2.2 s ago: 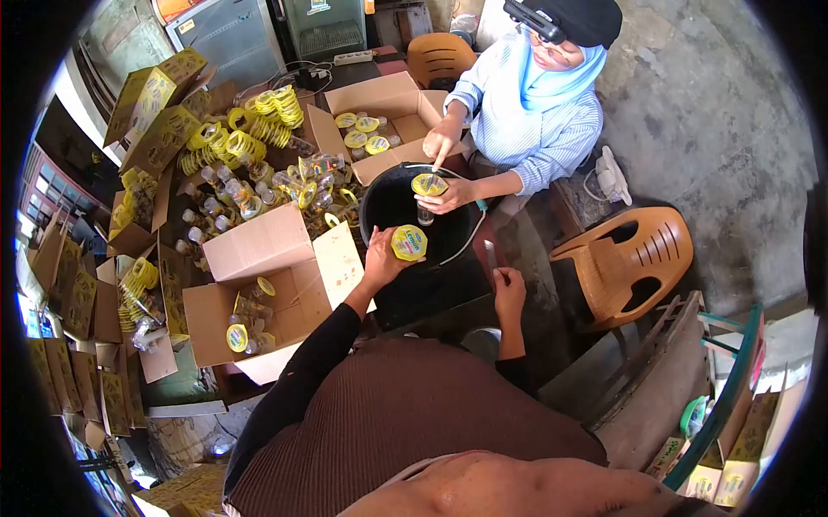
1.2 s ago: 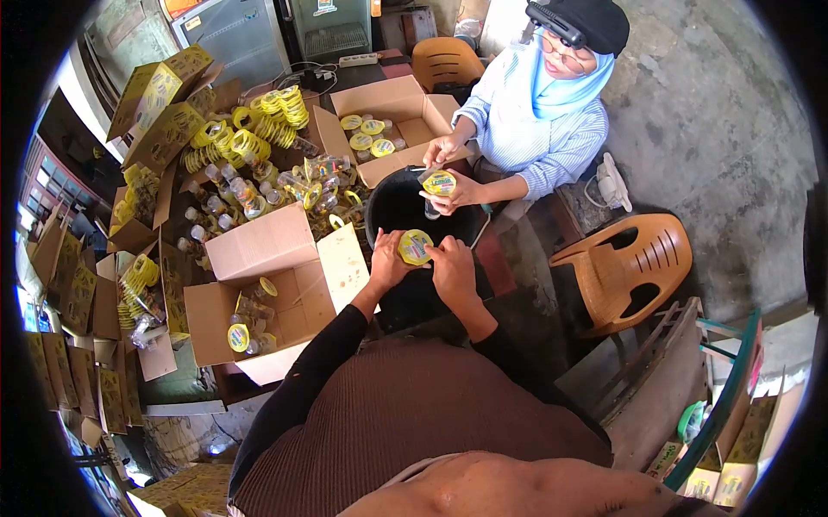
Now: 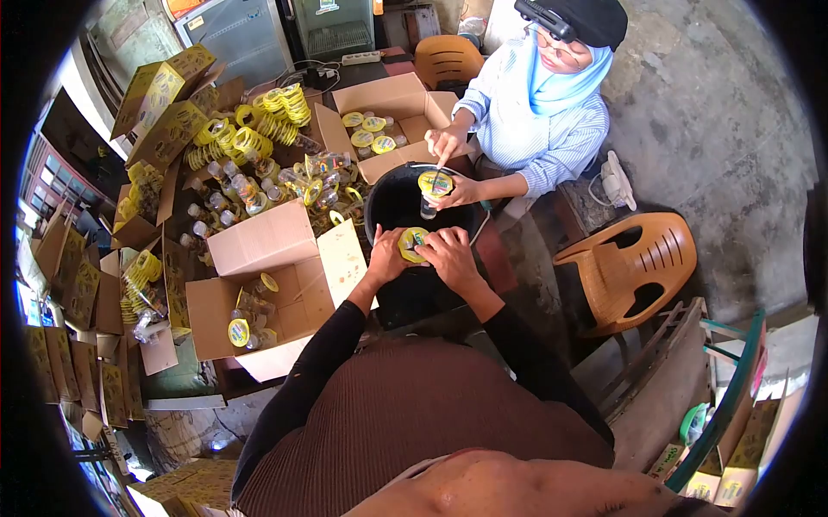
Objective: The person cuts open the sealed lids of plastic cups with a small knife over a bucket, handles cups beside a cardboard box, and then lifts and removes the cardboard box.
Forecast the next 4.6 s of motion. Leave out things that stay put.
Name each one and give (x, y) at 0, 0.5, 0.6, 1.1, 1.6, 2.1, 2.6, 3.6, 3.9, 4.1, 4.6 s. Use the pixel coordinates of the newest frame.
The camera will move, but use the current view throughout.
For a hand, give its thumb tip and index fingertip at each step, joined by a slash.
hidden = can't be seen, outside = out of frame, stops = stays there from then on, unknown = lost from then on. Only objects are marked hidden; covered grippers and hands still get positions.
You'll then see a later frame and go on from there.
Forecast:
clear plastic cup with yellow lid: (413, 246) (417, 245) (414, 245) (415, 237) (410, 238) (415, 240) (414, 232) (414, 214) (409, 202) (400, 205) (409, 222)
small knife: (414, 244) (433, 242) (441, 240) (477, 277) (466, 274) (466, 275) hidden hidden hidden hidden hidden
left hand: (426, 261)/(409, 228) (426, 262)/(411, 226) (425, 261)/(409, 226) (430, 252)/(413, 222) (417, 232)/(402, 210) (409, 217)/(406, 209) (407, 215)/(407, 205) (417, 198)/(412, 190) (424, 204)/(410, 187) (411, 203)/(400, 196) (416, 234)/(400, 207)
right hand: (426, 251)/(422, 244) (448, 243)/(442, 239) (459, 242)/(450, 238) (484, 280)/(484, 276) (471, 273)/(471, 270) (482, 262)/(489, 253) (413, 248)/(421, 212) (411, 228)/(416, 214) (405, 229)/(408, 211) (404, 237)/(398, 222) (421, 205)/(407, 208)

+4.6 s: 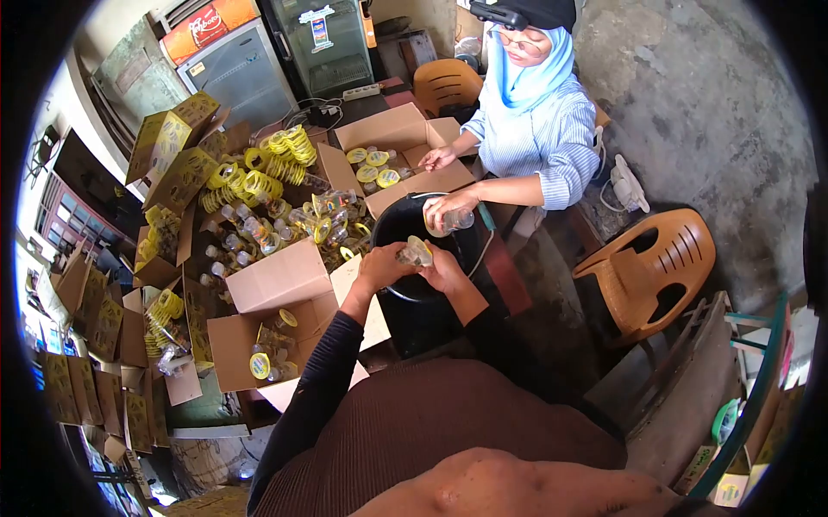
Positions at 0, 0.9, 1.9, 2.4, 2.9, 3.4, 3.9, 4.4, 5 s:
clear plastic cup with yellow lid: (414, 253) (408, 260) (412, 281) (419, 270) (407, 271) (398, 279) (326, 243) hidden hidden
left hand: (420, 265)/(404, 240) (408, 265)/(401, 246) (407, 301)/(396, 265) (367, 361)/(357, 314) (368, 360)/(362, 316) (370, 361)/(361, 316) (348, 362)/(345, 333) (277, 362)/(260, 341) (291, 374)/(287, 367)
right hand: (425, 235)/(412, 239) (418, 264)/(422, 249) (419, 289)/(414, 263) (422, 278)/(429, 256) (410, 276)/(417, 256) (404, 281)/(409, 259) (336, 255)/(319, 233) (344, 287)/(332, 267) (399, 370)/(398, 367)

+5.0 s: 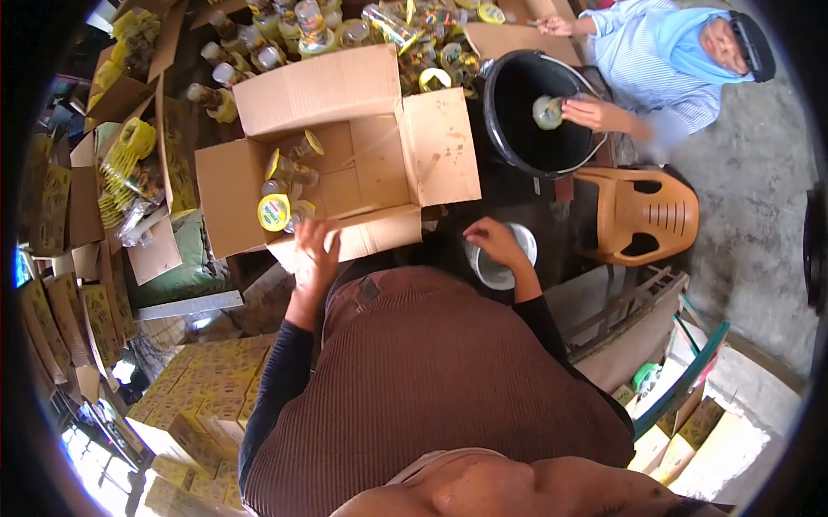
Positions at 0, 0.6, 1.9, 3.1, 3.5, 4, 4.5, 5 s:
left hand: (335, 230)/(332, 220) (358, 268)/(352, 260) (374, 285)/(373, 281) (283, 213)/(258, 194) (286, 216)/(254, 194) (283, 211)/(253, 190) stops
right hand: (469, 235)/(467, 231) (442, 262)/(445, 260) (437, 264)/(431, 262) (521, 204)/(518, 200) (534, 182)/(540, 182) (530, 184)/(538, 184) (530, 188)/(536, 186) (509, 220)/(507, 217)

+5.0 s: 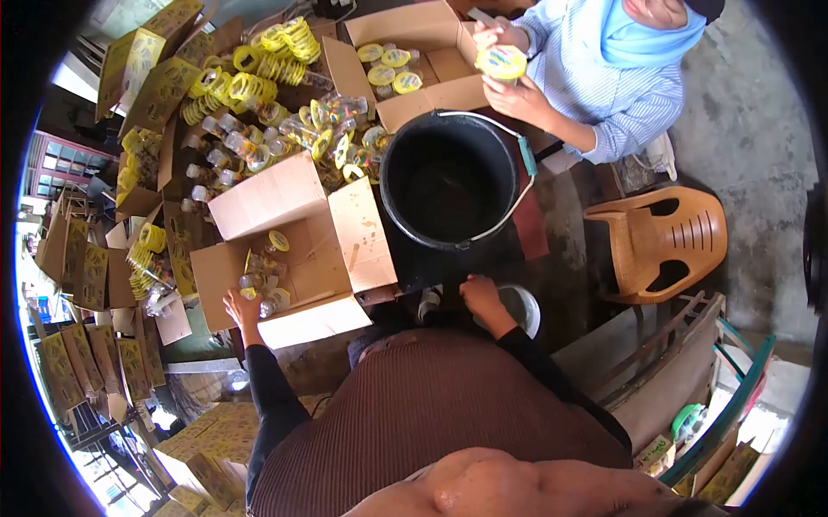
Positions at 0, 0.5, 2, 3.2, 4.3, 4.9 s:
small knife: (477, 261) (448, 274) (469, 226) (455, 233) (443, 220) (551, 237)
clear plastic cup with yellow lid: (248, 293) (261, 241) (436, 200) (436, 199) (440, 203) (434, 197)
left hand: (257, 294)/(234, 284) (248, 257)/(226, 236) (450, 216)/(433, 185) stops
right hand: (468, 291)/(466, 288) (468, 273)/(466, 270) (474, 221)/(469, 208) (481, 218)/(469, 210) (466, 207)/(461, 203) (551, 231)/(553, 224)

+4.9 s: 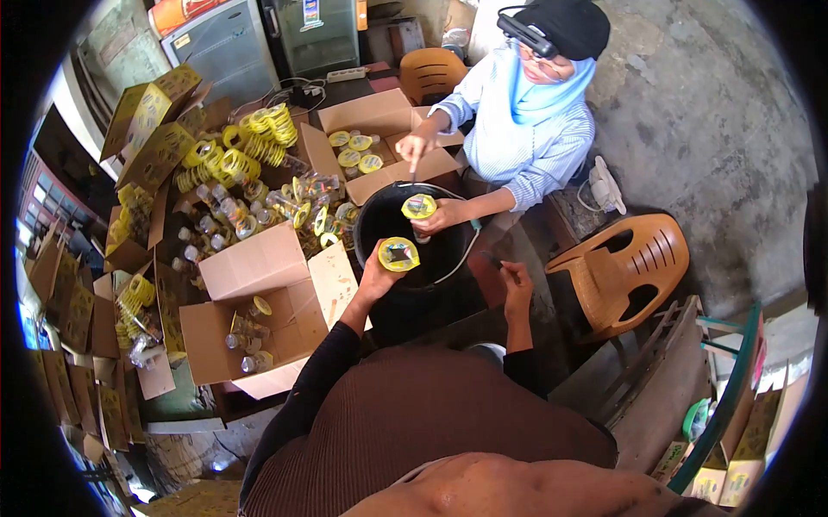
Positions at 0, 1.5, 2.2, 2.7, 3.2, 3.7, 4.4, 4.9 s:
small knife: (497, 264) hidden (471, 285) (471, 285) (471, 285) (471, 285) hidden hidden
clear plastic cup with yellow lid: (399, 255) (397, 246) (387, 263) (392, 271) (399, 266) (412, 251) (412, 271) (413, 266)
left hand: (408, 268)/(399, 242) (408, 256)/(396, 234) (407, 259)/(392, 244) (410, 256)/(399, 255) (389, 236)/(404, 249) (390, 253)/(403, 264) (402, 276)/(394, 246) (417, 274)/(409, 248)
right hand: (501, 266)/(501, 259) (452, 246)/(446, 241) (400, 246)/(391, 237) (420, 237)/(405, 239) (400, 266)/(404, 243) (422, 264)/(429, 244) (423, 269)/(428, 254) (417, 273)/(424, 251)

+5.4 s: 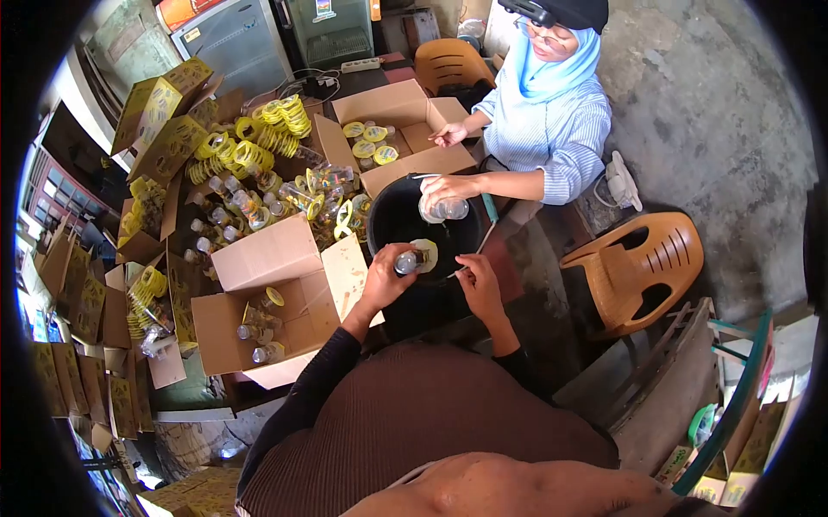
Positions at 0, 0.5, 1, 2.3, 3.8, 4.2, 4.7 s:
clear plastic cup with yellow lid: (415, 258) (409, 259) (416, 269) (283, 187) hidden hidden hidden
left hand: (414, 273)/(415, 250) (410, 273)/(406, 249) (407, 287)/(413, 263) (294, 192)/(272, 197) (255, 311)/(245, 303) (282, 302)/(269, 287) (277, 300)/(267, 287)
right hand: (458, 270)/(459, 255) (451, 276)/(450, 264) (451, 277)/(450, 268) (450, 275)/(449, 269) (453, 274)/(450, 268) (458, 273)/(454, 265) (499, 279)/(504, 272)

